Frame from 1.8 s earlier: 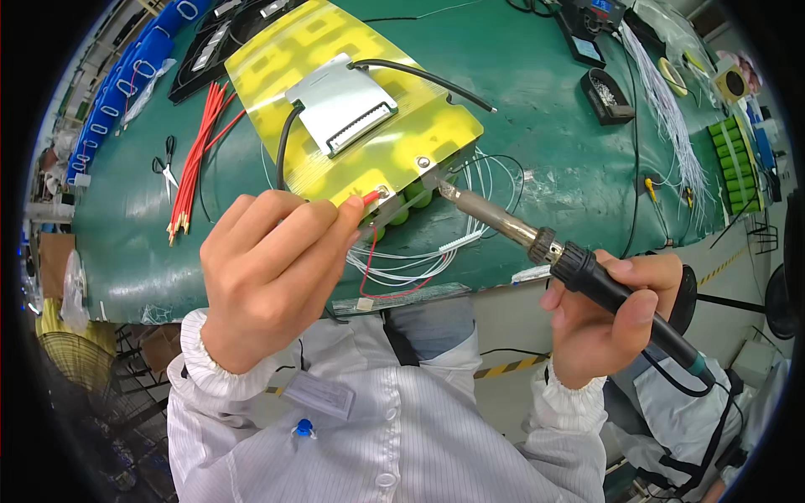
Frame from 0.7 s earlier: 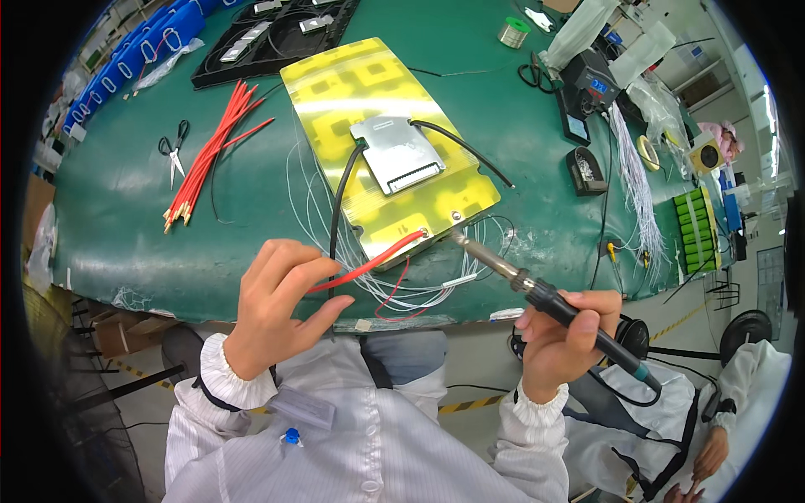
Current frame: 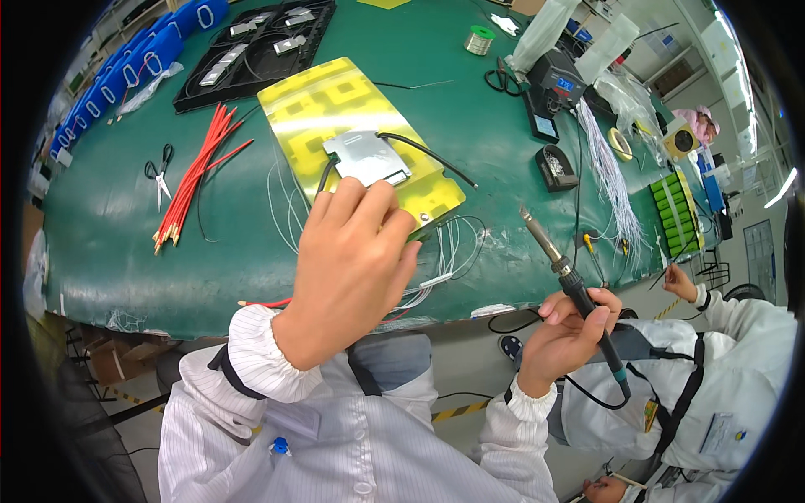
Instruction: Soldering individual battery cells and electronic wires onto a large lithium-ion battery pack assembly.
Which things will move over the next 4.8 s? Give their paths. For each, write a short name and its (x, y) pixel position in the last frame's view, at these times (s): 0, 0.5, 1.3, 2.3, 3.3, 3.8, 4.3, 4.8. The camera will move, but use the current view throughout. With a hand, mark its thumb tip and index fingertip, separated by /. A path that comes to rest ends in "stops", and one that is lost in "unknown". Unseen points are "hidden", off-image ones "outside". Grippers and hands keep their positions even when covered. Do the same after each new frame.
black soldering iron: (575, 289) (576, 291) (567, 239) (502, 270) (522, 259) (522, 206) (535, 156) (645, 107)
yellow-covered battery pack: (352, 148) (352, 148) (352, 148) (345, 191) (345, 222) (346, 203) (352, 201) (370, 196)
thick red wire: (279, 303) (279, 303) (279, 303) (279, 303) (491, 233) (488, 200) (473, 138) (479, 133)
short thick black wire: (431, 152) (431, 152) (431, 152) (427, 138) (404, 140) (396, 117) (351, 100) (354, 109)
left hand: (407, 248)/(405, 235) (438, 302)/(439, 289) (177, 164)/(184, 173) (214, 202)/(224, 199) (223, 198)/(246, 189) (231, 178)/(248, 167) (249, 245)/(252, 226) (343, 81)/(326, 82)
right hand: (610, 311)/(590, 291) (606, 310)/(588, 291) (560, 230)/(562, 219) (390, 301)/(501, 263) (415, 262)/(516, 237) (428, 218)/(528, 176) (462, 178)/(528, 141) (658, 113)/(653, 101)

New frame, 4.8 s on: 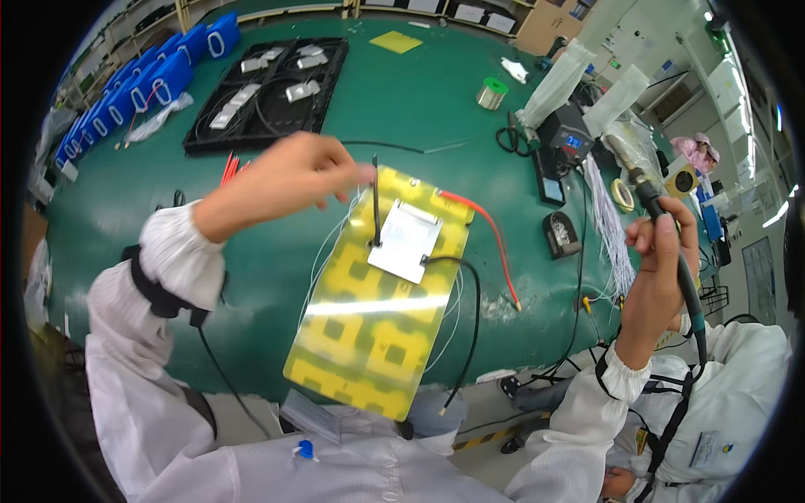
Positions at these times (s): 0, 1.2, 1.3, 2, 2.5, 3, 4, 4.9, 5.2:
black soldering iron: (657, 211) (508, 200) (508, 199) (497, 208) (490, 217) stops
short thick black wire: (376, 201) (385, 242) (385, 242) (391, 247) (389, 247) (392, 250) hidden (408, 249) (408, 249)
left hand: (367, 179)/(347, 167) (396, 188)/(407, 176) stops
right hand: (669, 222)/(666, 202) (481, 192)/(489, 188) (480, 192)/(487, 187) (472, 199)/(480, 193) (463, 210)/(473, 199) (466, 211)/(476, 200) (464, 210)/(474, 200) (469, 220)/(482, 210) (475, 215)/(487, 206)

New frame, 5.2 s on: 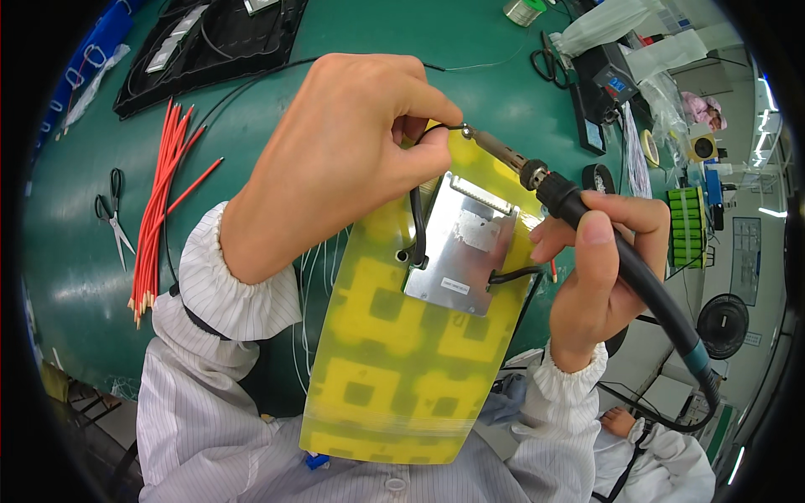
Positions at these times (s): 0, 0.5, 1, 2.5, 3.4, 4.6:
right hand: (581, 219)/(592, 201) (583, 217)/(594, 200) (584, 219)/(595, 202) (608, 209)/(596, 192) (608, 221)/(595, 200) (606, 220)/(597, 204)

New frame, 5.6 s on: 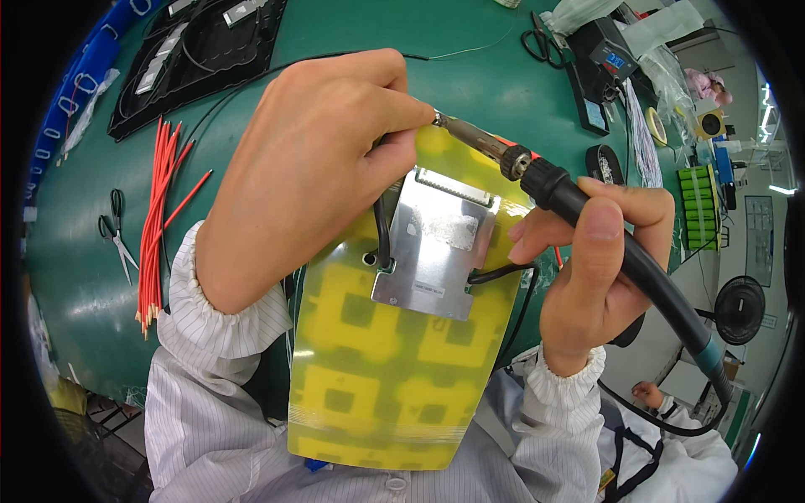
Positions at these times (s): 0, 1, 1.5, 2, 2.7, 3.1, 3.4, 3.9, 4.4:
right hand: (594, 211)/(590, 187) (614, 210)/(584, 189) (611, 213)/(586, 188) (612, 214)/(587, 187) (604, 205)/(585, 188) (600, 209)/(582, 194) (593, 212)/(581, 194) (616, 196)/(582, 190) (609, 198)/(581, 191)

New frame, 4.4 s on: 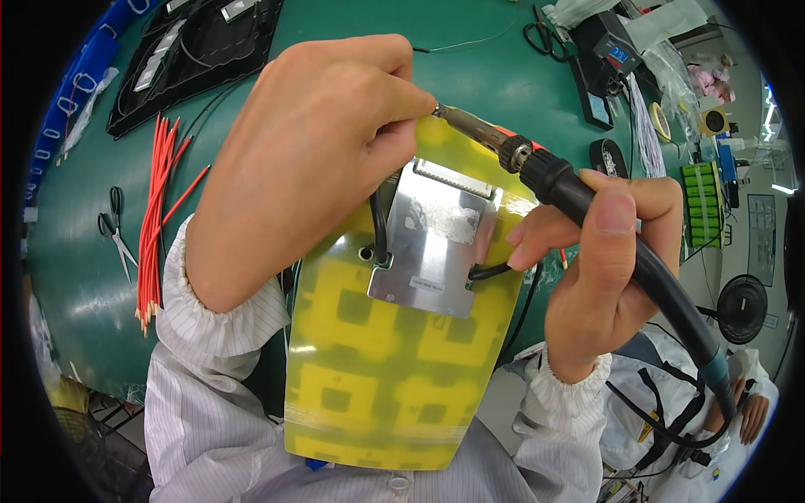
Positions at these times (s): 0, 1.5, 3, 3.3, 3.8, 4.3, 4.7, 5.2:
black soldering iron: (594, 214) (594, 214) hidden (606, 202) (661, 208) (661, 222) (662, 225) (680, 256)
short thick black wire: hidden hidden (378, 201) (377, 201) (375, 201) (378, 200) (376, 196) (376, 160)

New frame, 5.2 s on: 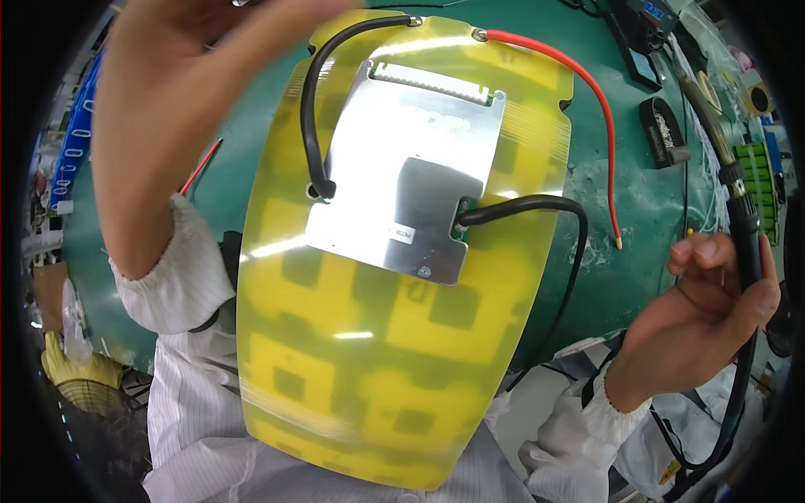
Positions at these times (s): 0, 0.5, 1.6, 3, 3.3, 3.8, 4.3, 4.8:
black soldering iron: (745, 226) (732, 215) (713, 100) (687, 57) stops
thick red wire: (597, 93) (597, 93) (597, 93) (597, 93) (597, 93) (576, 77) (573, 78) (569, 76)
left hand: outside (75, 306)/(85, 306) unknown
right hand: (768, 301)/(741, 215) (742, 207)/(730, 199) (714, 85)/(705, 85) (623, 55)/(592, 40) (578, 104)/(572, 69) (551, 126)/(564, 84) (550, 128)/(561, 85) (546, 132)/(558, 87)

